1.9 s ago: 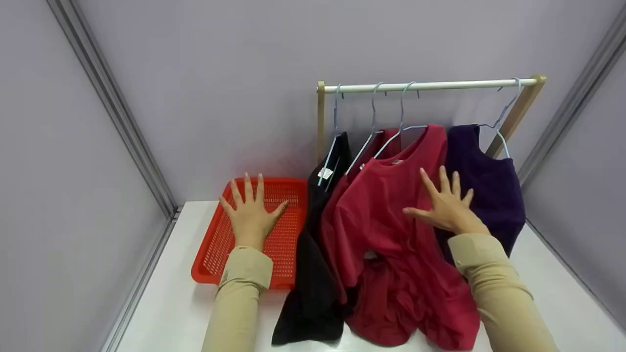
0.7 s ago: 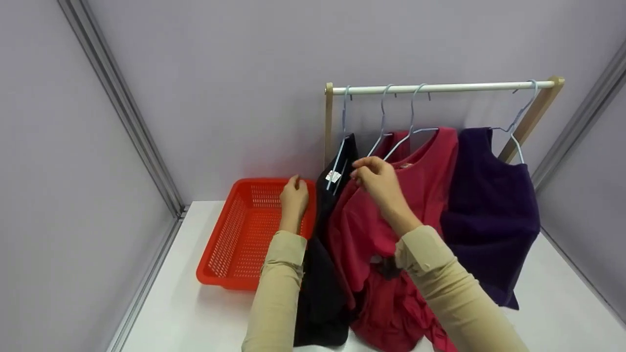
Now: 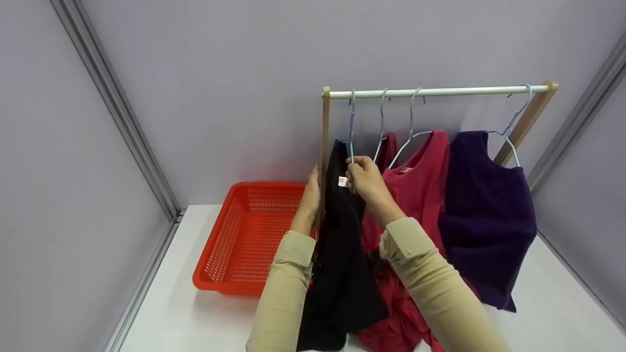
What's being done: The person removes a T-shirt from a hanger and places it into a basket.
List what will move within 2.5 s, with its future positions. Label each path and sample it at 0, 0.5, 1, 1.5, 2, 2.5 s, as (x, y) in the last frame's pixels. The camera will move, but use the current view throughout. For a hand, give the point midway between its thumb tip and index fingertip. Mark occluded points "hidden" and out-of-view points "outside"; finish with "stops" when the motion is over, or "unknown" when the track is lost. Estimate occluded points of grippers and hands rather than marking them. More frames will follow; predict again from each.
black T-shirt: (338, 254) (344, 247) (351, 236) (354, 242) (353, 253) (359, 262)
light blue wire hanger: (351, 147) (354, 138) (359, 125) (370, 143) (373, 178) (386, 190)
right hand: (349, 164) (353, 153) (359, 142) (368, 164) (373, 200) (389, 218)

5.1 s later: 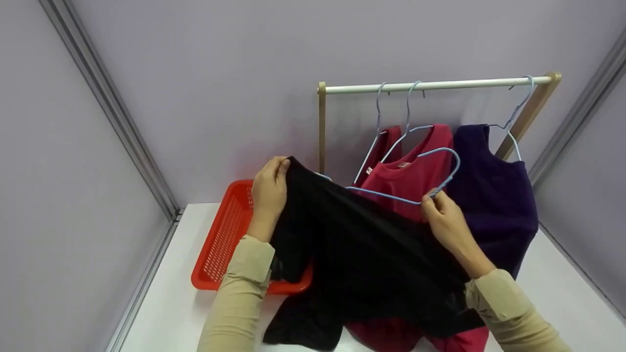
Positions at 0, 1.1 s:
black T-shirt: (362, 254) (351, 273)
light blue wire hanger: (413, 207) (353, 193)
left hand: (292, 161) (306, 210)
right hand: (421, 200) (364, 188)

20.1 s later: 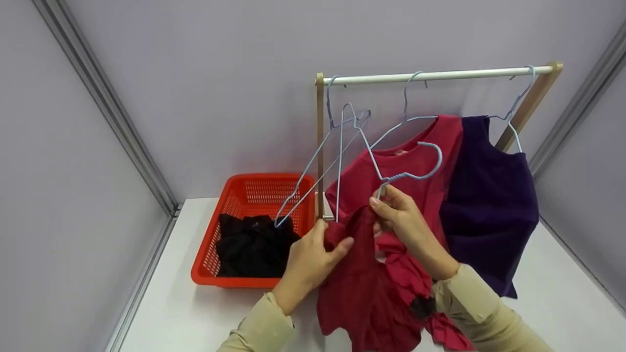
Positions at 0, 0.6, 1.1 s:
light blue wire hanger: hidden (345, 167) (349, 148)

